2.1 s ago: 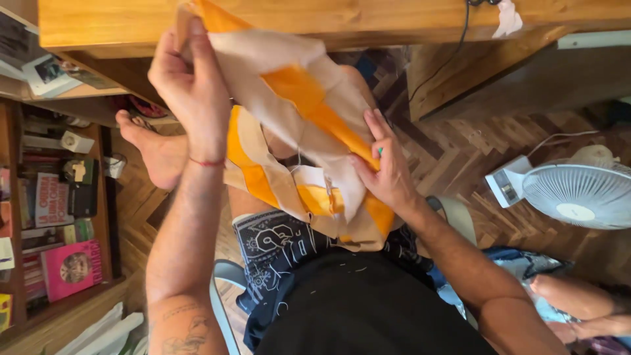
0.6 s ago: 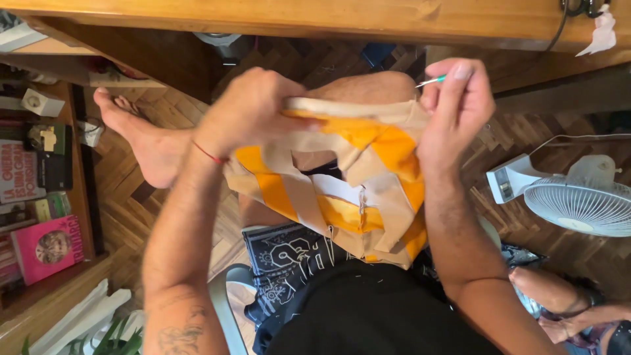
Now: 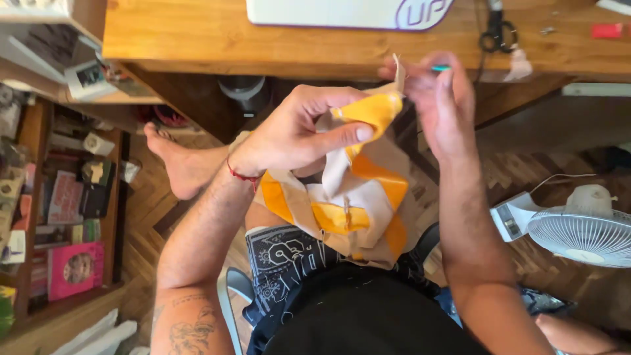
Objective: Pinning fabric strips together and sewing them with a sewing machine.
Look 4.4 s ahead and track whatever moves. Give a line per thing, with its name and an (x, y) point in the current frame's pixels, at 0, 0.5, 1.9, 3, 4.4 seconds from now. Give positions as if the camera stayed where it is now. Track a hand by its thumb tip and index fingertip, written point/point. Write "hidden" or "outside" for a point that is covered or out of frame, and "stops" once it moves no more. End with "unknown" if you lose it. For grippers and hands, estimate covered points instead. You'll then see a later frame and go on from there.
beige and orange fabric strip: (370, 158) (402, 208) (390, 240) (408, 278) (418, 307)
green seam ripper: (439, 68) (545, 94) (507, 150) (497, 195) (530, 214)
left hand: (369, 135)/(384, 118) (390, 173)/(378, 146) (408, 205)/(409, 186) (382, 272)/(372, 246) (370, 281)/(373, 278)
right hand: (445, 76)/(420, 66) (461, 114)/(502, 91) (445, 152)/(462, 153) (442, 247)/(443, 205) (459, 250)/(482, 229)

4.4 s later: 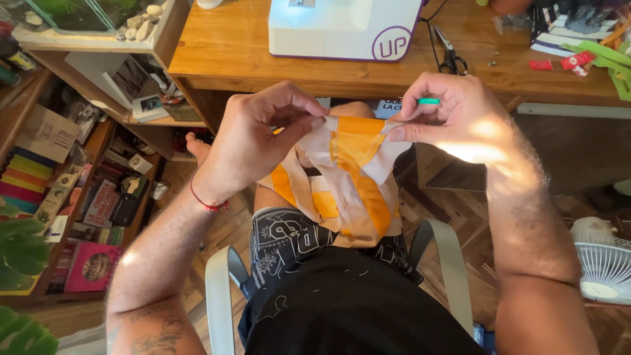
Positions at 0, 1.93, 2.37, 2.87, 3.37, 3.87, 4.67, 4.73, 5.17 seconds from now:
beige and orange fabric strip: (360, 168) hidden hidden hidden (497, 161) (379, 52) (369, 17) (366, 16) outside
beige and orange fabric strip: (291, 189) hidden hidden hidden (247, 253) (253, 118) stops
green seam ripper: (427, 101) hidden hidden hidden hidden (455, 58) outside outside outside

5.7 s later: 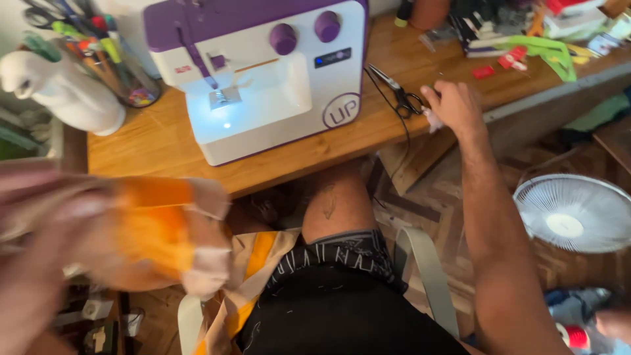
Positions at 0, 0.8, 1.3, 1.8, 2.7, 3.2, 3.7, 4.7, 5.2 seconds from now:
beige and orange fabric strip: (158, 227) (221, 227) (234, 206) (233, 198) (211, 174) (213, 184) (218, 192) (234, 189) (60, 143)
green seam ripper: (392, 85) (421, 90) stops
left hand: (127, 180)/(88, 165) (231, 190)/(227, 172) (209, 178)/(209, 167) (206, 167)/(203, 158) (188, 126)/(177, 115) (230, 142)/(210, 118) (223, 150)/(213, 137) (227, 153)/(213, 141) unknown
right hand: (425, 89)/(439, 99) (259, 203)/(252, 179) (271, 178)/(266, 162) (272, 166)/(268, 153) (265, 129)/(266, 103) (246, 151)/(236, 129) (258, 161)/(247, 157) (245, 155)/(249, 149) (102, 93)/(107, 92)

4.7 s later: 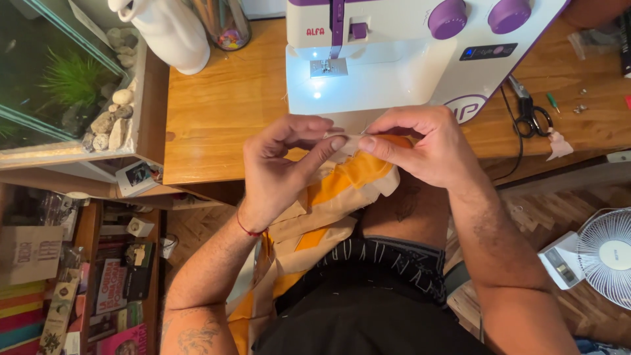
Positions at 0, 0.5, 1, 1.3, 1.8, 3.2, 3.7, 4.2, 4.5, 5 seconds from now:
beige and orange fabric strip: (340, 182) (189, 99) (269, 128) (221, 122) (224, 117) (229, 111) (230, 111) (227, 107) (226, 104) (237, 108)
right hand: (360, 146)/(364, 140) (247, 48)/(250, 46) (301, 86)/(301, 78) (323, 119)/(324, 127) (331, 115)/(330, 126) (331, 111)/(343, 129) (332, 116)/(342, 135) (329, 104)/(326, 99) (328, 110)/(326, 101) (332, 111)/(330, 103)

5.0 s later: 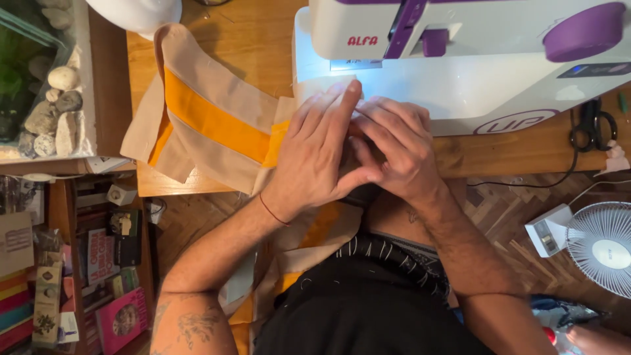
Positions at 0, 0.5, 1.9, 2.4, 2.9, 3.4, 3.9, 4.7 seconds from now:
beige and orange fabric strip: (227, 128) (225, 124) (226, 113) (226, 114) (221, 114) stops
left hand: (377, 179)/(353, 88) (372, 176)/(345, 78) (365, 146)/(355, 74) (368, 169)/(354, 74) (362, 171)/(354, 74) (359, 168)/(353, 76) (359, 166)/(353, 76) (350, 174)/(354, 73)
right hand: (357, 130)/(354, 117) (343, 127)/(348, 104) (346, 132)/(349, 100) (338, 148)/(352, 105) (371, 133)/(381, 90) (389, 54)/(403, 19) (387, 51)/(398, 19) (399, 122)/(394, 122)

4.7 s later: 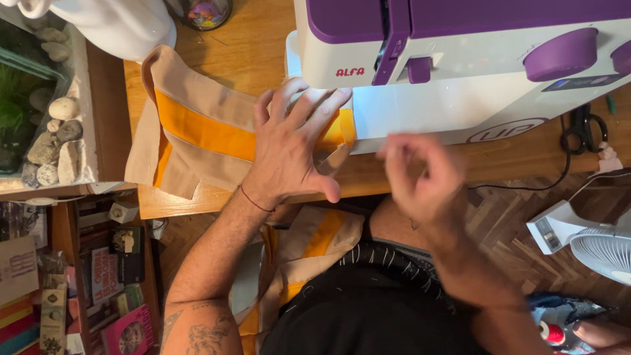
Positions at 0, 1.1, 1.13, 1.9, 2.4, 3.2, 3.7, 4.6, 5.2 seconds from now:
left hand: (345, 192)/(345, 92) (337, 193)/(347, 91) (337, 187)/(347, 91) (340, 146)/(345, 92) (352, 145)/(350, 102) (351, 138)/(353, 101) (351, 136)/(353, 101) (347, 139)/(351, 105) (347, 134)/(352, 101)
right hand: (391, 137)/(386, 138) (348, 172)/(345, 158) (348, 173)/(346, 157) (347, 182)/(348, 151) (342, 182)/(346, 153) (347, 179)/(352, 151) (418, 104)/(430, 68) (411, 120)/(431, 83) (348, 157)/(351, 166)

